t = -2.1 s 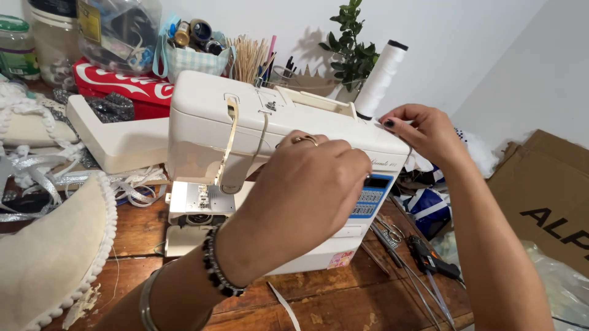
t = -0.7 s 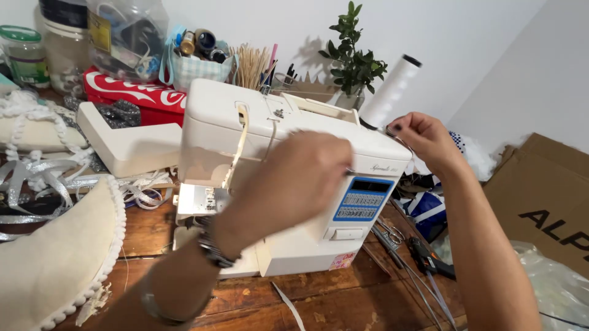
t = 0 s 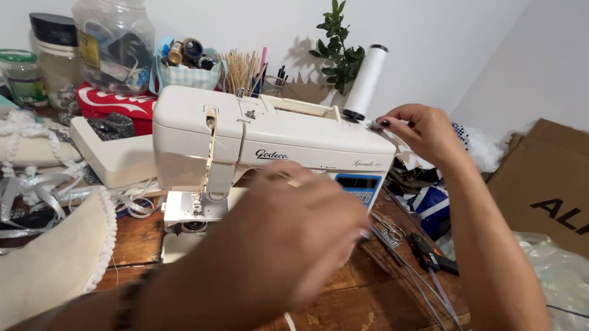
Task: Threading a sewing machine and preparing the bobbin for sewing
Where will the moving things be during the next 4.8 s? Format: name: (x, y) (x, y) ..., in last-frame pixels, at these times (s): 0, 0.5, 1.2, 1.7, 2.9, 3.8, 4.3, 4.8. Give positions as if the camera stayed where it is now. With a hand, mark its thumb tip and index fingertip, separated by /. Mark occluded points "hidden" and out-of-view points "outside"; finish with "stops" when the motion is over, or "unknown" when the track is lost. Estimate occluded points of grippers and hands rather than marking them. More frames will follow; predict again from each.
white sewing thread: hidden (336, 160) (317, 151) (306, 145) (304, 150) (306, 147) (307, 144) (302, 136)
white thread spool with black ends: (366, 84) (337, 77) (322, 78) (316, 76) (323, 78) (342, 78) (342, 84) (345, 84)
left hand: (356, 232)/(359, 235) (320, 170)/(325, 170) (341, 178)/(345, 180) (284, 150)/(287, 158) (287, 149)/(275, 165) (381, 215)/(380, 221) (286, 149)/(287, 157) (276, 143)/(275, 150)
right hand: (384, 121)/(382, 127) (375, 116)/(366, 119) (398, 127)/(384, 121) (384, 111)/(369, 117) (385, 121)/(373, 122) (393, 129)/(380, 127) (403, 122)/(384, 125) (394, 110)/(377, 117)

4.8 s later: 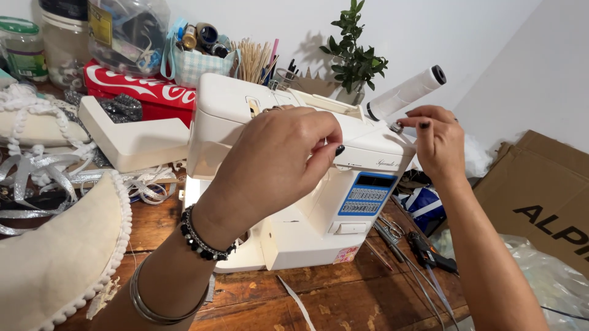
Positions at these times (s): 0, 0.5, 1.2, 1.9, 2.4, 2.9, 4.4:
white sewing thread: (355, 139) (369, 156) (375, 157) (357, 148) (341, 146) hidden hidden
white thread spool with black ends: (406, 93) (400, 92) (388, 86) (381, 85) (386, 86) (401, 91) (389, 85)
left hand: (329, 143)/(327, 150) (359, 158)/(352, 179) (365, 162)/(356, 176) (343, 149)/(328, 161) (284, 153)/(295, 174) (408, 206)/(407, 205) (416, 202)/(421, 206)
right hand: (424, 117)/(400, 121) (417, 118)/(391, 122) (421, 129)/(403, 129) (426, 131)/(403, 129) (426, 116)/(398, 123) (416, 132)/(399, 130) (415, 134)/(401, 132)

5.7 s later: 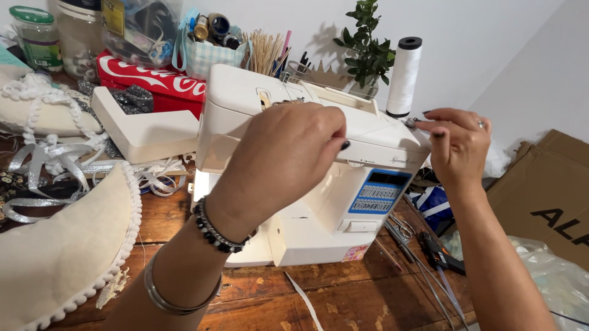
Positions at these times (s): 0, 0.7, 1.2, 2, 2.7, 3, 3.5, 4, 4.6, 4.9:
white sewing thread: (364, 136) (375, 133) (383, 130) (376, 141) (369, 126) (370, 128) (372, 130) (390, 119) (342, 180) (346, 176)
white thread spool with black ends: (404, 77) (405, 78) (408, 79) (411, 78) (407, 79) (410, 80) (392, 79) (395, 77) (406, 79) (397, 76)
left hand: (339, 135)/(325, 150) (429, 185)/(430, 187) (354, 130)/(350, 135) (349, 149)/(334, 153) (323, 118)/(331, 131) (348, 104)/(357, 97) (346, 134)/(340, 140) (361, 118)/(359, 116) (369, 205)/(379, 201) (457, 238)/(471, 231)
right hand: (440, 123)/(417, 126) (445, 125)/(418, 124) (442, 121)/(419, 124) (442, 107)/(411, 114) (438, 116)/(421, 121) (450, 107)/(422, 122) (447, 110)/(411, 114) (446, 113)/(412, 112) (423, 116)/(411, 123) (429, 119)/(415, 123)

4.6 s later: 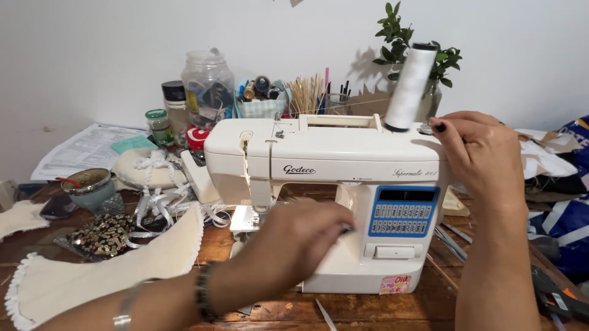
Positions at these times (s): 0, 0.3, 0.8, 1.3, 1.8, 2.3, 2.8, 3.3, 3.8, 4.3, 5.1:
white sewing thread: (308, 204) (316, 200) (315, 174) (309, 151) (320, 151) (329, 148) (345, 161) (437, 173) (345, 179) (345, 159) (346, 155)
white thread spool with black ends: (410, 87) (402, 86) (397, 88) (390, 86) (396, 87) (396, 87) (400, 86) (395, 81) (395, 81) (397, 84) (404, 83)
left hand: (340, 227)/(355, 222) (449, 262)/(469, 253) (293, 193)/(302, 188) (288, 167)/(291, 167) (295, 164)/(296, 168) (303, 169)/(304, 173) (319, 188)/(322, 189) (454, 218)/(468, 217) (321, 210)/(326, 216) (323, 185)/(324, 185) (298, 181)/(315, 180)
right hand: (438, 121)/(434, 131) (444, 123)/(434, 130) (458, 128)/(439, 136) (439, 130)/(427, 127) (437, 129)/(427, 116) (438, 132)/(416, 126) (447, 118)/(428, 121) (443, 119)/(422, 127) (446, 115)/(435, 123) (444, 127)/(421, 124) (453, 124)/(428, 123)

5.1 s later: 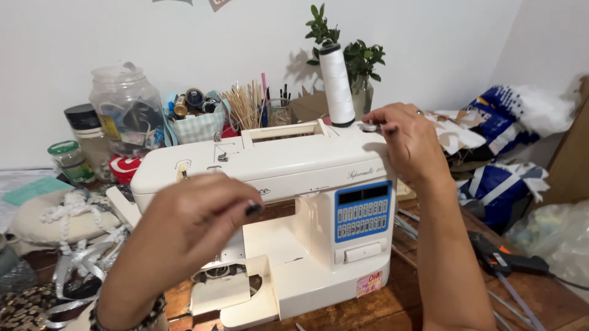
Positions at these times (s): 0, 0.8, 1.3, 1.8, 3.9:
white sewing thread: (294, 172) (381, 195) (280, 171) (267, 176) hidden
left hand: (247, 209)/(266, 204) (375, 231)/(377, 235) (226, 209)/(232, 218) (212, 214)/(217, 216) unknown
right hand: (390, 123)/(366, 122) (391, 123)/(361, 124) (393, 121)/(375, 129) (391, 83)/(382, 81) unknown

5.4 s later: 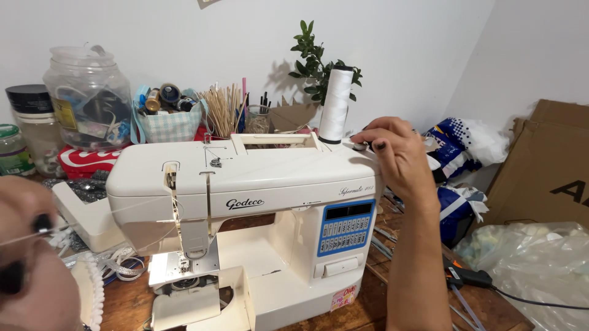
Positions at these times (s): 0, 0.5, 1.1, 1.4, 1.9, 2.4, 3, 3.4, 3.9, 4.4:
white sewing thread: (138, 206) (150, 237) (283, 189) (309, 193) (310, 185) (307, 183) (290, 176) (274, 181) (386, 187) (323, 178)
left hand: (31, 257)/(46, 222) (93, 256)/(115, 253) (226, 231)/(235, 231) (276, 234)/(281, 234) (275, 222)/(274, 227) (271, 221)/(268, 226) (233, 208)/(242, 202) (212, 214)/(212, 221) (412, 220)/(416, 224) (291, 214)/(296, 209)
right hand: (380, 138)/(355, 139) (380, 136)/(368, 147) (369, 135)/(366, 145) (381, 143)/(348, 138) (381, 144)/(348, 138) (380, 145)/(354, 139) (370, 137)/(363, 144) (381, 141)/(350, 139) (373, 138)/(358, 145) (372, 135)/(365, 146)

